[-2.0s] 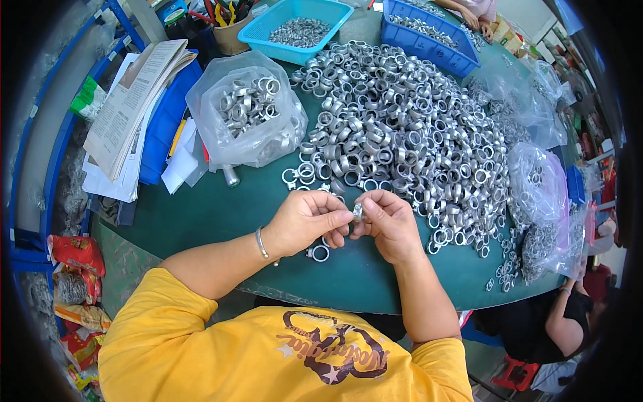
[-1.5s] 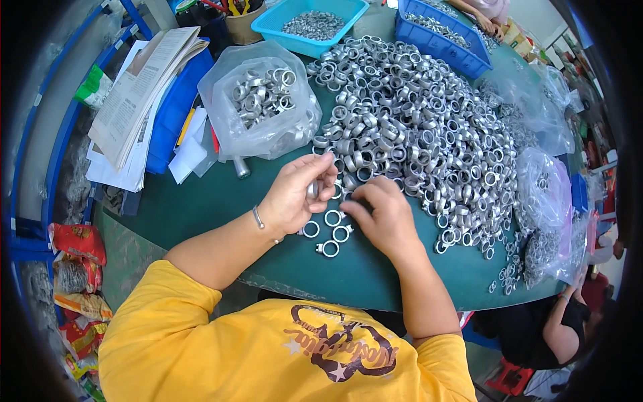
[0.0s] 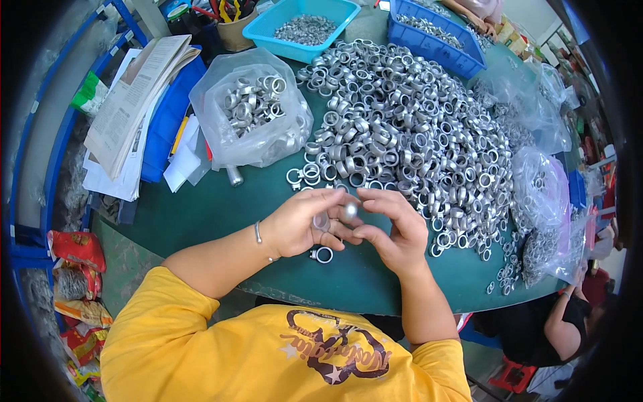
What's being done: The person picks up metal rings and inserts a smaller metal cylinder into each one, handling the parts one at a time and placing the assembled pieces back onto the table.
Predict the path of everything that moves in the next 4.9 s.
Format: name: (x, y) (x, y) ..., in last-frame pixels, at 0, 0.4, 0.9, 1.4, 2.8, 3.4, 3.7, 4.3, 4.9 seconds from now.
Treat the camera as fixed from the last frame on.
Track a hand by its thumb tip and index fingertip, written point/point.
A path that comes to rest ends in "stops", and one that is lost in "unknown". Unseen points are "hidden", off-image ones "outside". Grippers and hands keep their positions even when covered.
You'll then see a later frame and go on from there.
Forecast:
silver metal ring: (349, 211) (315, 197) (319, 205) (321, 210) (318, 207) (322, 222) (322, 219) hidden hidden
silver metal ring: hidden hidden (355, 199) (359, 207) (356, 202) (362, 200) (335, 210) hidden hidden
silver metal ring: (327, 224) (327, 224) hidden hidden hidden hidden hidden (336, 223) (354, 201)
left hand: (343, 189)/(354, 207) (326, 173)/(328, 171) (348, 210)/(347, 204) (349, 219)/(348, 209) (345, 216)/(345, 209) (341, 197)/(347, 203) (338, 188)/(346, 196) (307, 135)/(303, 131) (347, 219)/(343, 209)
right hand: (363, 216)/(369, 205) (349, 201)/(349, 197) (358, 210)/(361, 205) (366, 205)/(359, 192) (372, 195)/(366, 186) (362, 217)/(376, 196) (366, 210)/(375, 198) (340, 221)/(342, 214) (376, 193)/(377, 178)

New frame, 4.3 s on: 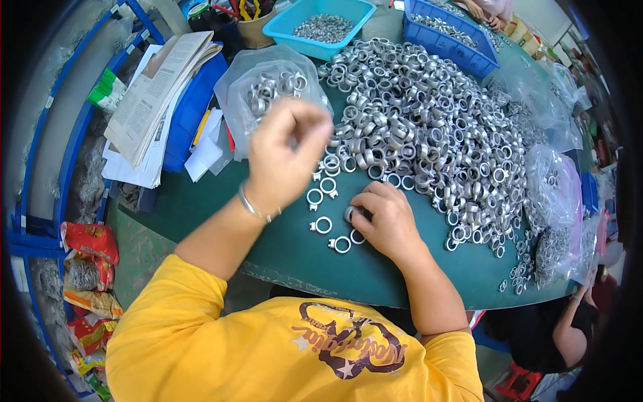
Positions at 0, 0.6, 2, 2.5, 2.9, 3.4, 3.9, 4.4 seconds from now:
silver metal ring: (352, 214) (369, 191) (380, 230) (388, 242) (393, 235) (327, 221) (338, 234) (339, 239)
silver metal ring: (358, 236) (358, 236) hidden hidden hidden (357, 235) (374, 229) (377, 232)
left hand: (325, 126)/(321, 122) (363, 209)/(359, 199) (378, 242)/(375, 234) (384, 256)/(381, 247) (387, 243)/(387, 230) (337, 195)/(339, 198) (367, 246)/(365, 241) (367, 244)/(366, 235)
right hand: (355, 212)/(357, 206) (391, 184)/(392, 169) (386, 224)/(382, 216) (395, 232)/(386, 227) (401, 232)/(397, 223) (364, 233)/(374, 230) (385, 232)/(386, 220) (383, 232)/(379, 220)

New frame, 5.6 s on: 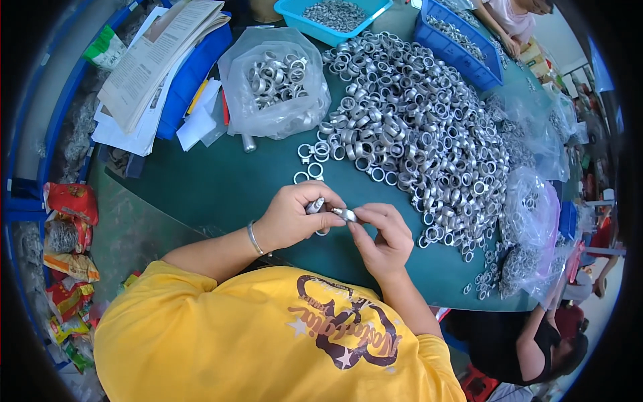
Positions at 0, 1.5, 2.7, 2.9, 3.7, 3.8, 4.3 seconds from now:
silver metal ring: (314, 206) (275, 55) hidden hidden hidden hidden hidden
silver metal ring: (321, 230) (321, 230) (365, 230) (364, 229) (334, 200) (329, 198) (335, 216)
silver metal ring: (378, 174) (378, 174) (378, 174) (378, 174) (372, 179) (364, 191) (368, 217)
left hand: (340, 220)/(340, 205) (289, 58)/(289, 50) (357, 240)/(359, 232) (357, 240)/(359, 233) (351, 202)/(351, 205) (351, 202)/(351, 204) (359, 226)/(358, 220)
right hand: (352, 222)/(360, 212) (339, 226)/(340, 221) (362, 238)/(369, 234) (370, 231)/(370, 223) (375, 193)/(377, 188) (367, 205)/(372, 200) (378, 216)/(378, 209)

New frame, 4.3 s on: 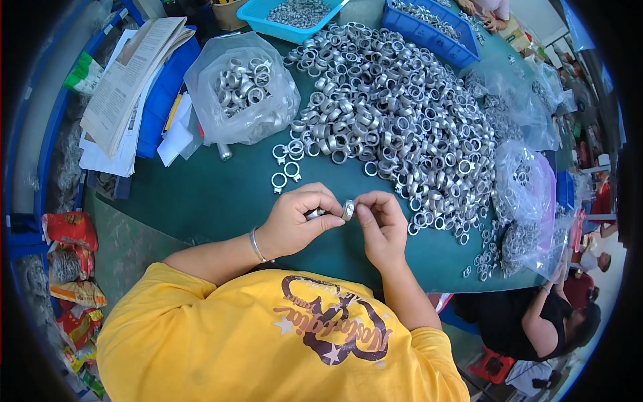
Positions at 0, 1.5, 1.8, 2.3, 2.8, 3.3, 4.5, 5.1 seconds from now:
silver metal ring: (314, 213) (318, 212) (318, 216) (317, 219) (324, 230) hidden hidden hidden
silver metal ring: (348, 210) (328, 211) (328, 215) (326, 218) (322, 221) hidden hidden hidden
silver metal ring: (371, 169) (353, 210) (354, 212) (353, 216) (348, 229) hidden hidden hidden
silver metal ring: hidden hidden hidden hidden hidden hidden (373, 217) (329, 201)
left hand: (340, 220)/(338, 215) (344, 218)/(346, 216) (344, 221)/(346, 219) (344, 225)/(344, 221) (334, 201)/(346, 214) (246, 65)/(246, 60) (360, 224)/(362, 213) (347, 206)/(349, 207)
right hand: (359, 208)/(358, 201) (352, 223)/(356, 217) (351, 226)/(356, 219) (355, 226)/(359, 219) (357, 238)/(367, 222) (389, 179)/(394, 175) (382, 221)/(383, 206) (375, 227)/(372, 222)

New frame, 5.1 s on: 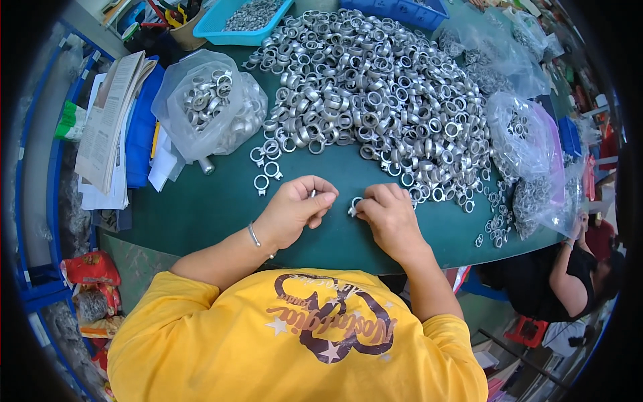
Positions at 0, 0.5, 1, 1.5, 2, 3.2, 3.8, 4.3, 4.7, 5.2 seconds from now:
silver metal ring: (313, 194) (326, 212) (323, 212) (335, 224) (340, 205) hidden hidden hidden hidden hidden
silver metal ring: hidden hidden hidden (393, 170) (369, 203) (335, 217) hidden hidden hidden hidden
left hand: (333, 195)/(335, 196) (348, 218)/(349, 216) (345, 218)/(341, 212) (354, 203)/(356, 211) (363, 211)/(365, 206) (351, 198)/(350, 201) (212, 101)/(216, 89) (216, 87)/(217, 73) (232, 77)/(231, 62) (362, 111)/(361, 85)
right hand: (369, 211)/(364, 206) (357, 224)/(360, 218) (368, 227)/(377, 211) (393, 184)/(397, 177) (373, 215)/(377, 209) (387, 175)/(392, 171) (355, 195)/(355, 183) (357, 197)/(356, 181) (350, 192)/(351, 183) (347, 195)/(348, 187)

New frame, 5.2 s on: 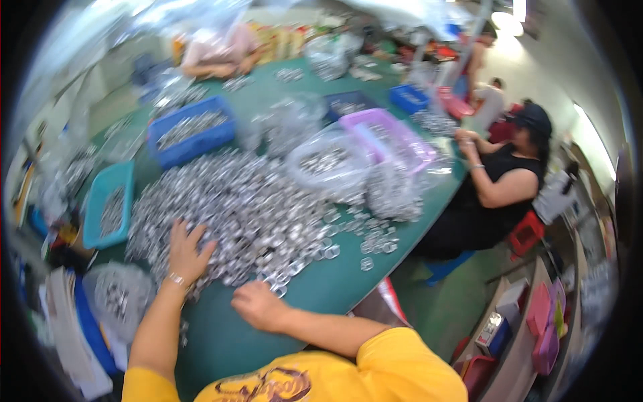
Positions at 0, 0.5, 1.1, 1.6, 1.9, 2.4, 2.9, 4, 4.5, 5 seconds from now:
silver metal ring: hidden hidden (276, 295) (263, 318) (266, 321) (269, 319) (241, 333) hidden (241, 332) hidden
silver metal ring: hidden hidden hidden hidden hidden hidden hidden (259, 314) (238, 320) hidden
silver metal ring: hidden hidden (262, 322) (262, 322) (262, 322) (262, 322) (262, 322) (262, 322) (276, 320) (247, 324)
left hand: (215, 246)/(204, 227) (253, 325)/(251, 299) (236, 312)/(235, 305) (262, 331)/(258, 326) (263, 333)/(260, 329) (259, 328)/(257, 322) (240, 317)/(249, 322) (248, 320)/(252, 314) (230, 314)/(249, 319) (232, 315)/(250, 314)
right hand: (244, 310)/(239, 304) (270, 325)/(261, 320) (280, 303)/(279, 298) (271, 317)/(267, 309) (270, 331)/(263, 314) (271, 326)/(271, 309) (276, 306)/(277, 305) (265, 325)/(259, 314) (277, 317)/(275, 308) (250, 336)/(246, 316)

